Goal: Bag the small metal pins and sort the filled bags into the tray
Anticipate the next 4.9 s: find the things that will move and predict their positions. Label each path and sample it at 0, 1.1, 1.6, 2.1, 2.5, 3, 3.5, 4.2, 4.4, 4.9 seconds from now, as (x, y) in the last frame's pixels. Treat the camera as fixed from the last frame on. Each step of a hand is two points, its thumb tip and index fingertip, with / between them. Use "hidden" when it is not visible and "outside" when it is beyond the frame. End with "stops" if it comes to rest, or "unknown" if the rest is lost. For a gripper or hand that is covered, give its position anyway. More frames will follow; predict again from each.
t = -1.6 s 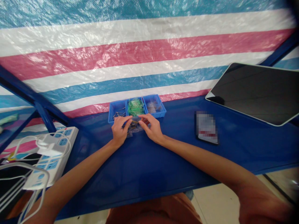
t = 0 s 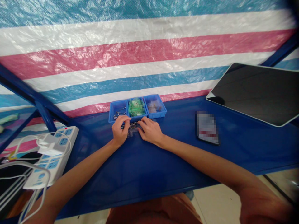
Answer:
left hand: (129, 121)/(131, 120) (130, 122)/(132, 122) (130, 122)/(133, 122) (134, 122)/(136, 118) (135, 123)/(135, 122) (134, 123)/(135, 122) (133, 123)/(132, 125) (131, 126)/(135, 123) (131, 126)/(135, 122) (133, 124)/(135, 122)
right hand: (139, 128)/(138, 124) (138, 129)/(140, 126) (141, 122)/(139, 123) (143, 121)/(139, 119) (140, 123)/(139, 117) (141, 123)/(138, 120) (141, 125)/(139, 122) (140, 124)/(137, 123) stops

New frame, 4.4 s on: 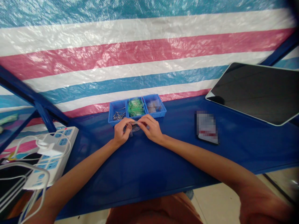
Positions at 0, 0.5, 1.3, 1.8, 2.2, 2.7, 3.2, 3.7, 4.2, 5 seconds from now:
right hand: (140, 124)/(137, 124) (139, 125)/(137, 125) (139, 124)/(137, 124) (143, 122)/(136, 117) (141, 124)/(134, 122) (140, 124)/(134, 122) (137, 127)/(134, 123) (136, 128)/(134, 124) (136, 128)/(136, 126) (140, 122)/(139, 123)

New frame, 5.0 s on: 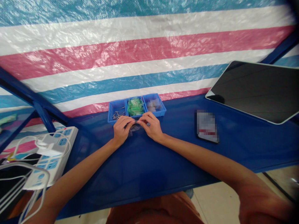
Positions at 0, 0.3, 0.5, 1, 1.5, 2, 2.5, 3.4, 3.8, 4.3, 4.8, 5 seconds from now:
small clear plastic bag: (136, 124) (134, 124) (136, 122) (149, 104) hidden hidden hidden hidden hidden hidden hidden hidden
left hand: (134, 122)/(135, 122) (132, 122)/(133, 120) (134, 123)/(133, 117) (128, 120)/(129, 116) (128, 120)/(129, 118) (128, 121)/(131, 121) (128, 122)/(131, 121) (133, 122)/(134, 121) (133, 123)/(134, 121) (133, 125)/(133, 125) (133, 123)/(133, 122) (132, 123)/(130, 120)
right hand: (139, 122)/(139, 122) (138, 123)/(137, 122) (140, 120)/(138, 121) (151, 107)/(150, 108) (144, 120)/(144, 118) (147, 129)/(148, 125) (140, 121)/(144, 124) (139, 122)/(136, 121) (139, 122)/(136, 122) (138, 124)/(136, 124) (139, 123)/(136, 118) (140, 122)/(136, 116)

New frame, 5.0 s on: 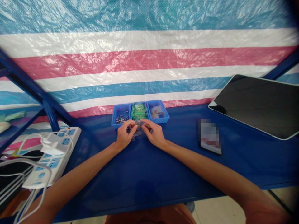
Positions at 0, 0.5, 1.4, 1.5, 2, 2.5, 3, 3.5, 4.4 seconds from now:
right hand: (144, 127)/(141, 121) (143, 129)/(139, 124) (143, 127)/(141, 127) (143, 127)/(142, 128) (143, 128)/(141, 129) (144, 128)/(143, 125) (146, 128)/(139, 124) (144, 127)/(141, 125) (146, 121)/(144, 122)

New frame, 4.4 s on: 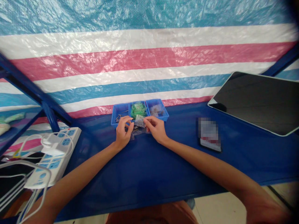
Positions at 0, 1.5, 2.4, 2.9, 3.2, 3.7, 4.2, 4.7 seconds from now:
left hand: (133, 124)/(132, 119) (133, 125)/(135, 124) (132, 124)/(134, 122) (134, 125)/(137, 121) (136, 126)/(137, 122) (136, 126)/(137, 124) stops
right hand: (145, 120)/(144, 121) (145, 127)/(145, 127) (143, 124)/(142, 125) (142, 124)/(141, 126) (143, 124)/(141, 126) (142, 126)/(141, 125) (143, 124)/(142, 126) (142, 125)/(140, 127)

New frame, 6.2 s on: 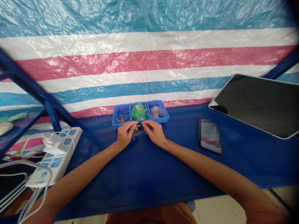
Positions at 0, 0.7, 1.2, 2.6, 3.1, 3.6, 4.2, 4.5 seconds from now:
left hand: (135, 126)/(138, 123) (137, 127)/(138, 124) (137, 127)/(136, 132) (134, 126)/(138, 122) (129, 119)/(130, 114) (130, 121)/(133, 118) (133, 122)/(136, 121) (129, 121)/(133, 120)
right hand: (144, 125)/(141, 125) (145, 125)/(143, 126) (144, 126)/(144, 131) (145, 124)/(143, 129) (145, 124)/(143, 129) (141, 130)/(139, 127) (141, 131)/(140, 131) (136, 141)/(134, 136)

